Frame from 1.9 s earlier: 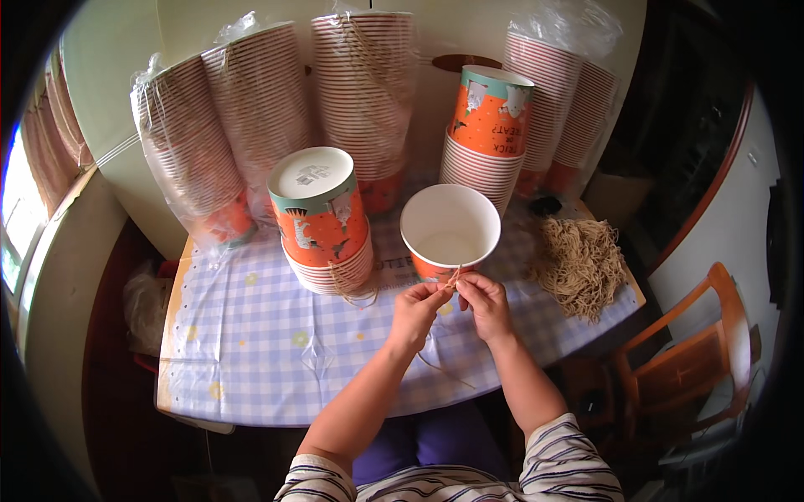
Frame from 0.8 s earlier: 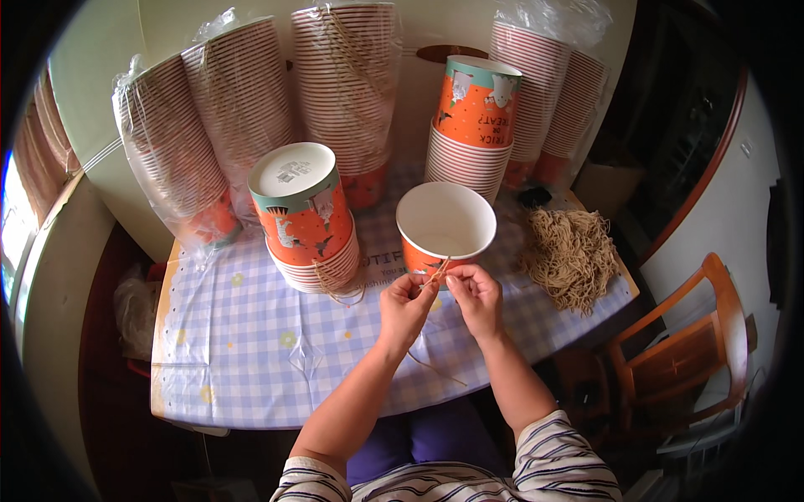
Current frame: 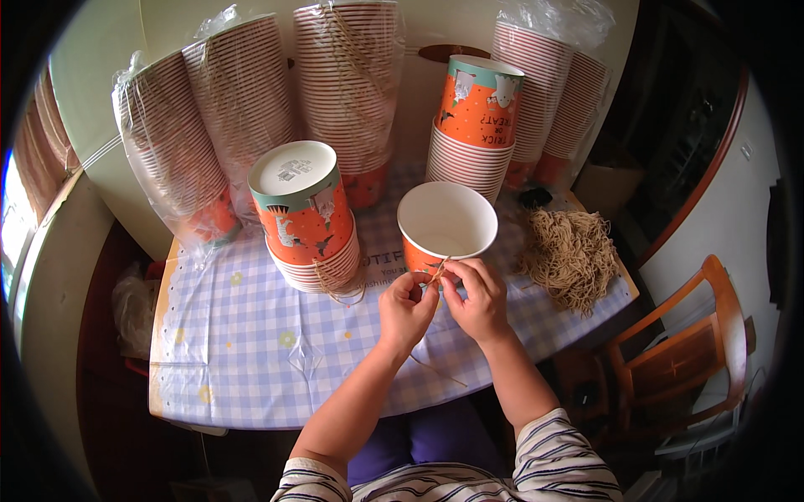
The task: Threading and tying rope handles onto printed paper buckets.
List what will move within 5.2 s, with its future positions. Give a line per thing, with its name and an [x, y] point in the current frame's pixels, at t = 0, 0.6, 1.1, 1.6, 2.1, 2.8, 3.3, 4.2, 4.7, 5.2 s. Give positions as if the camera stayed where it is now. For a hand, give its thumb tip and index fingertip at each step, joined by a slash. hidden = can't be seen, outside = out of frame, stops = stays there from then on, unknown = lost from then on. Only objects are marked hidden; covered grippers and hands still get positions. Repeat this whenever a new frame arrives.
left hand: [434, 285]/[428, 283] [434, 282]/[427, 278] [437, 282]/[428, 282] [440, 281]/[438, 288] [441, 283]/[440, 289] [439, 285]/[435, 279] [444, 287]/[439, 280] [442, 284]/[438, 284] [436, 283]/[437, 282] [441, 280]/[442, 272]

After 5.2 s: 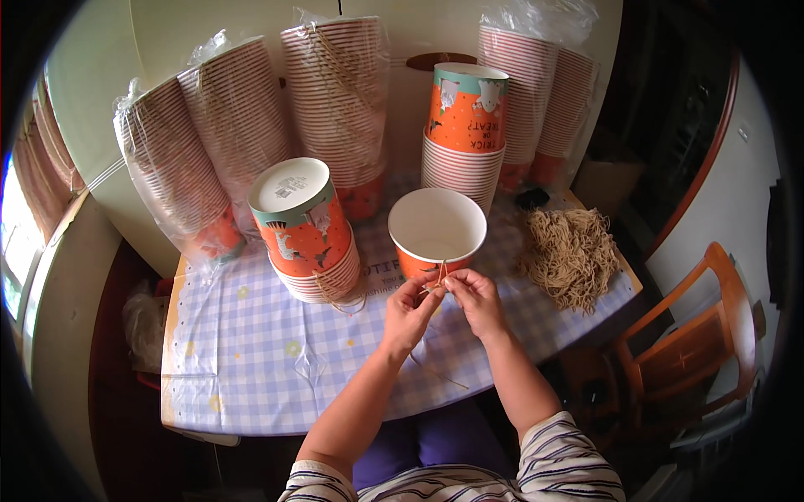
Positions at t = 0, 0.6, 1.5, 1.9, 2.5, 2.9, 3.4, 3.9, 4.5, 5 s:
piece of tan rope: [438, 287] [434, 284] [435, 282] [431, 286] [435, 289] [436, 289] [437, 290] [439, 290] [434, 294] [446, 303]
left hand: [438, 286]/[439, 277] [436, 284]/[434, 281] [436, 283]/[438, 285] [430, 284]/[437, 288] [427, 285]/[435, 289] [431, 288]/[435, 291] [434, 289]/[436, 290] [437, 292]/[440, 296] [435, 300]/[435, 300] [443, 321]/[441, 317]
right hand: [450, 278]/[445, 279] [442, 285]/[438, 284] [447, 281]/[450, 280] [452, 276]/[454, 277] [446, 283]/[443, 284] [446, 282]/[444, 284] [446, 281]/[444, 284] [449, 279]/[445, 281] [437, 292]/[433, 291] [446, 269]/[444, 270]

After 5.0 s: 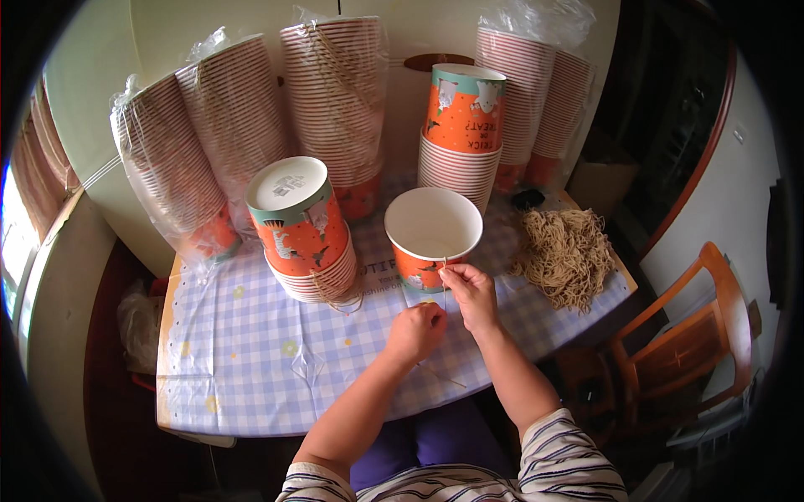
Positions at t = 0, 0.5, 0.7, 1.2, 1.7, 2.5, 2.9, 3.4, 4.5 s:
piece of tan rope: [443, 302] [443, 303] [443, 303] [444, 304] [453, 306] [455, 290] [450, 308] [454, 294] [447, 294]
right hand: [444, 269]/[442, 270] [440, 263]/[439, 271] [439, 267]/[438, 274] [443, 267]/[437, 272] [449, 262]/[444, 269] [497, 251]/[487, 256] [455, 310]/[464, 276] [460, 288]/[459, 294] [426, 305]/[427, 301]

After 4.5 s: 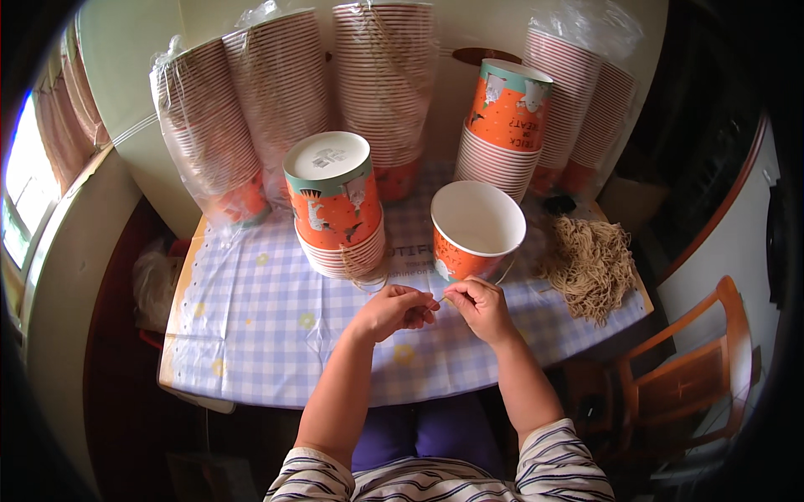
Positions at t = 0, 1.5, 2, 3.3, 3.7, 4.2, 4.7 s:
piece of tan rope: [471, 286] [498, 282] [498, 281] [497, 281] [497, 282] [498, 281] [503, 277]
left hand: [426, 289]/[434, 305] outside/[151, 402] outside/[151, 414] outside/[151, 432] outside/[172, 396] outside/[173, 377] outside/[164, 365]

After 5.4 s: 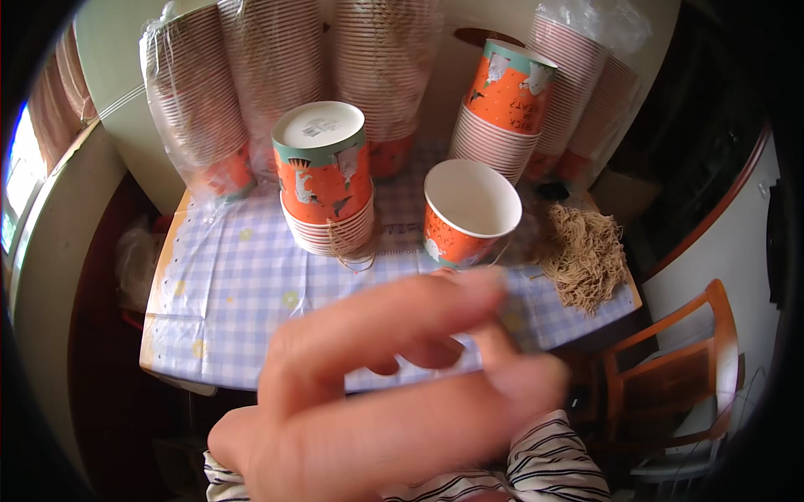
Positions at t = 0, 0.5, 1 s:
piece of tan rope: [499, 255] [492, 263] [485, 271]
left hand: [483, 457]/[432, 321] outside/[405, 472] [421, 467]/[356, 400]

